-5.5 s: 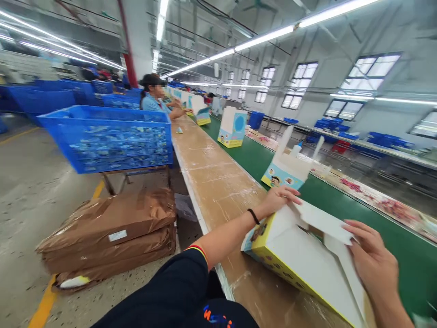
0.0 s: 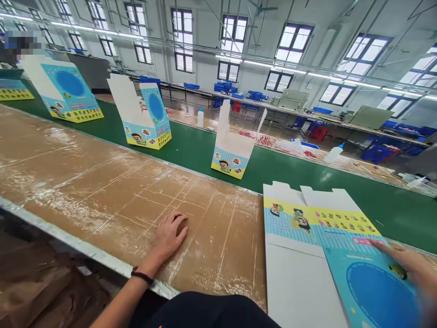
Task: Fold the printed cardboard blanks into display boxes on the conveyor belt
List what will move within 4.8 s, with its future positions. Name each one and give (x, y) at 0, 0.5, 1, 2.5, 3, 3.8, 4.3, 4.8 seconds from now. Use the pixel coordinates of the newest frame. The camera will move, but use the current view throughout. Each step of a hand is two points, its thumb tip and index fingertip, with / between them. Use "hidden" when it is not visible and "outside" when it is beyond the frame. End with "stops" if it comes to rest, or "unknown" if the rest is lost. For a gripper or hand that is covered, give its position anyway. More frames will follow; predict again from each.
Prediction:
blue and yellow printed cardboard box: hidden (299, 189) (238, 179) hidden hidden (260, 210) (241, 190) (235, 191)
left hand: (183, 226)/(185, 220) (205, 183)/(210, 182) (144, 129)/(137, 132) (209, 112)/(220, 119) (201, 165)/(218, 114) (229, 189)/(228, 159) (227, 169)/(219, 161) (221, 168)/(219, 157)

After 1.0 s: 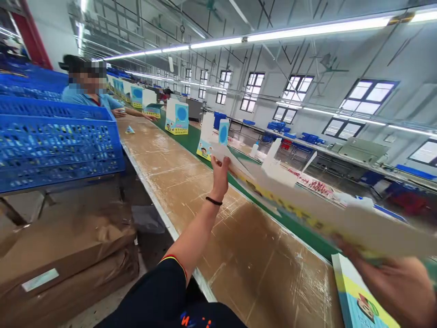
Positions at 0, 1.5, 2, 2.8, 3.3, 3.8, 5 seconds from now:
blue and yellow printed cardboard box: (314, 210) (306, 210) (327, 219) (291, 242) (280, 222) (274, 224) (257, 233)
left hand: (230, 154)/(222, 154) (292, 158)/(292, 161) (291, 191)/(293, 158) (285, 218)/(283, 192) (278, 201)/(270, 191) (272, 198)/(269, 187) (266, 205)/(263, 195)

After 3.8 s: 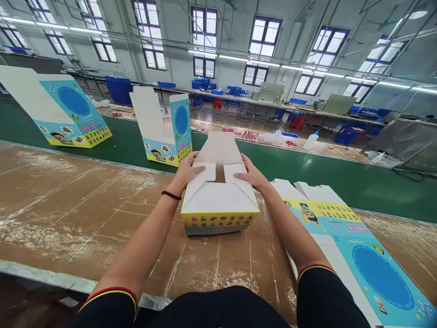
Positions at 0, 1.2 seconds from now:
blue and yellow printed cardboard box: (218, 190) (208, 206)
left hand: (206, 168)/(202, 157) (200, 179)/(198, 169)
right hand: (232, 176)/(236, 156) (234, 192)/(230, 201)

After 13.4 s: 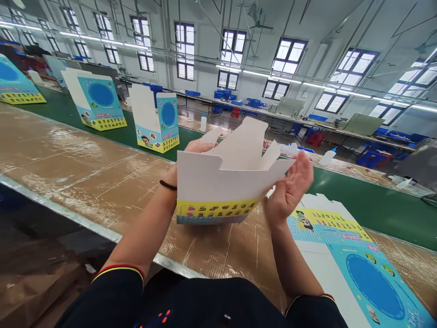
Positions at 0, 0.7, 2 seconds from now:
blue and yellow printed cardboard box: (229, 178) (228, 188) (226, 198)
left hand: (215, 147)/(219, 148) (198, 164)/(211, 159) (211, 170)/(211, 172)
right hand: (282, 178)/(305, 156) (209, 191)/(213, 198) (242, 169)/(234, 172)

